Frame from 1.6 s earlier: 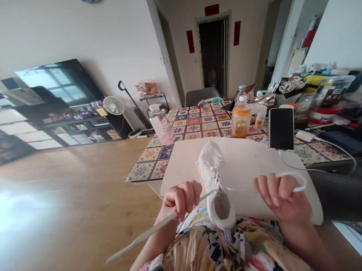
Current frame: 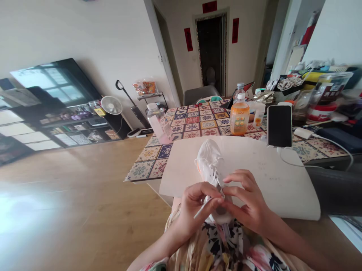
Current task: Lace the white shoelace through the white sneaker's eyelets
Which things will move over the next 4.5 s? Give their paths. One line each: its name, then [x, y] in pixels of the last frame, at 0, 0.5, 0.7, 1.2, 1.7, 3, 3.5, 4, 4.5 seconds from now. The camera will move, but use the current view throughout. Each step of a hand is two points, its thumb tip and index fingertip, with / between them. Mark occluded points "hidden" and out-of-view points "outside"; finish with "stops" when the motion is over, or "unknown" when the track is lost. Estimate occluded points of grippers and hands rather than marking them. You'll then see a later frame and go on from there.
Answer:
white shoelace: [220, 192] [217, 179] [217, 181] stops
left hand: [219, 202]/[218, 203] [187, 169]/[183, 175] [177, 160]/[172, 166] [187, 167]/[183, 172] [207, 185]/[209, 185] [220, 188]/[218, 182] [217, 185]/[215, 187] [216, 185]/[215, 186] [218, 182]/[215, 183]
right hand: [223, 201]/[221, 198] [254, 178]/[261, 188] [269, 166]/[273, 174] [260, 186]/[271, 190] [230, 192]/[234, 195] [220, 187]/[220, 188] [220, 185]/[218, 180] [220, 188]/[217, 190] [223, 192]/[219, 196]

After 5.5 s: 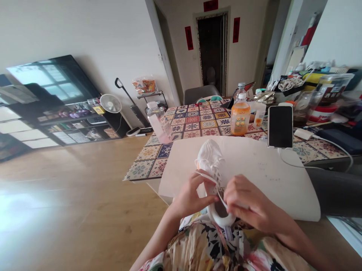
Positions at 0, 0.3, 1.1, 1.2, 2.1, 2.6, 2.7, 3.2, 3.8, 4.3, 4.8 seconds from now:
white shoelace: [218, 188] [223, 196] [222, 200] [218, 189] [226, 199] [223, 198] [221, 198] [217, 186] stops
left hand: [220, 200]/[216, 188] [216, 196]/[219, 196] [191, 208]/[190, 209] [176, 215]/[178, 213] [228, 207]/[225, 208] [220, 208]/[222, 207] [217, 203]/[218, 202] [202, 182]/[199, 185] [185, 182]/[188, 178] [212, 184]/[210, 188] [211, 181]/[206, 188]
right hand: [229, 207]/[231, 216] [241, 198]/[237, 204] [251, 205]/[252, 211] [273, 201]/[271, 207] [235, 201]/[233, 209] [231, 207]/[226, 208] [232, 205]/[229, 205] [242, 196]/[248, 204] [254, 196]/[258, 198] [229, 195]/[233, 197] [233, 199]/[233, 196]

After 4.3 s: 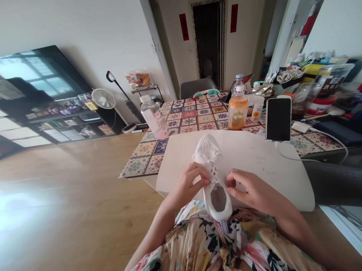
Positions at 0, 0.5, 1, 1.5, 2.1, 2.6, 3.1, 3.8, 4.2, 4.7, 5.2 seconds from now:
large white paper sheet: [236, 166] [236, 166] [236, 166] [236, 166] [236, 166] [236, 166] [236, 166] [236, 166] [236, 166] [236, 166] [225, 162]
left hand: [209, 180]/[207, 184] [208, 177]/[203, 184] [205, 175]/[201, 182] [214, 185]/[213, 187] [217, 182]/[213, 184] [215, 182]/[215, 181] [215, 178]/[214, 179] [214, 176]/[211, 175] [210, 167]/[205, 164] [185, 161]/[182, 153] [160, 167]/[152, 156]
right hand: [226, 191]/[230, 192] [230, 194]/[230, 191] [240, 187]/[241, 189] [218, 178]/[216, 180] [220, 176]/[220, 181] [217, 180]/[215, 183] [220, 185]/[212, 186] [218, 186]/[215, 190] [220, 201]/[222, 203] [224, 196]/[221, 178] [228, 179]/[219, 171]

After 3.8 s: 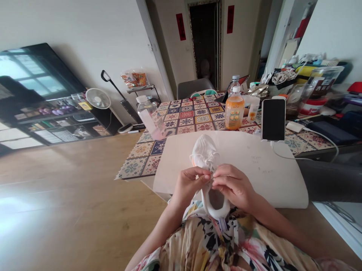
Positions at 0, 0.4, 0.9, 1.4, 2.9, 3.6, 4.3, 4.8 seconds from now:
white sneaker: [210, 174] [210, 174] [210, 175] [210, 171] [199, 134] [201, 141] [200, 144] [212, 150]
white shoelace: [212, 176] [212, 179] [211, 179] [212, 172] [200, 135] stops
large white paper sheet: [232, 164] [232, 164] [232, 164] [223, 163] [213, 156] [212, 158] [212, 160] [211, 171]
left hand: [212, 176]/[209, 175] [207, 167]/[203, 164] [183, 161]/[180, 154] [157, 168]/[149, 156] [184, 136]/[184, 140] [186, 138]/[187, 140] [184, 139]/[184, 139] [185, 134]/[181, 136]
right hand: [215, 186]/[213, 189] [218, 201]/[220, 203] [221, 196]/[218, 177] [225, 179]/[217, 170] [208, 130]/[205, 137] [204, 137]/[208, 144] [199, 131]/[204, 136] [211, 135]/[218, 139]

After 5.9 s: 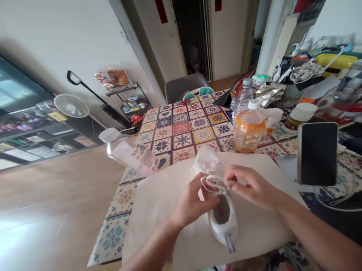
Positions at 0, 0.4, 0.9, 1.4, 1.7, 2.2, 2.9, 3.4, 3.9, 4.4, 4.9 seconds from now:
white sneaker: [215, 193] [215, 195] [215, 192] [215, 192] [215, 192] [215, 192] [215, 192] [215, 192] [215, 192] [208, 183] [207, 179]
white shoelace: [215, 185] [214, 190] [217, 185] [216, 188] [210, 161] [214, 163] [209, 166] [211, 176] [209, 172] [206, 175] [206, 175]
left hand: [220, 199]/[216, 193] [222, 196]/[213, 194] [212, 188]/[210, 193] [173, 160]/[173, 169] [211, 155]/[207, 157] [215, 163]/[210, 165] [210, 161]/[204, 162] [186, 151]/[182, 154] [201, 185]/[195, 186] [198, 180]/[196, 183] [193, 184]/[195, 183]
right hand: [229, 184]/[229, 190] [227, 196]/[231, 194] [232, 182]/[237, 190] [239, 133]/[237, 141] [211, 151]/[213, 156] [212, 158]/[222, 167] [213, 168]/[207, 167] [232, 143]/[234, 149] [216, 180]/[224, 180] [210, 175]/[219, 175] [219, 177]/[222, 181]

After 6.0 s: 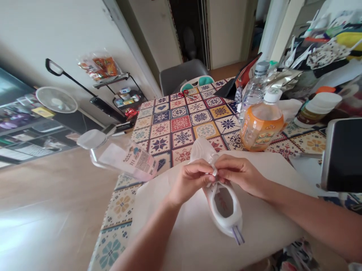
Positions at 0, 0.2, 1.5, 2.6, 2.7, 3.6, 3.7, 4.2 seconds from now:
white shoelace: [215, 175] [216, 175] [217, 178] [215, 179] [217, 181] [224, 194] [225, 197] [217, 188]
left hand: [218, 180]/[215, 178] [221, 182]/[215, 163] [219, 178]/[214, 175] [207, 167]/[206, 169] [206, 167]/[204, 164] [217, 194]/[216, 188] [215, 194]/[216, 190] [216, 194]/[214, 195]
right hand: [217, 175]/[215, 175] [216, 177]/[219, 175] [218, 177]/[217, 175] [226, 209]/[233, 208] [224, 203]/[226, 196] unknown

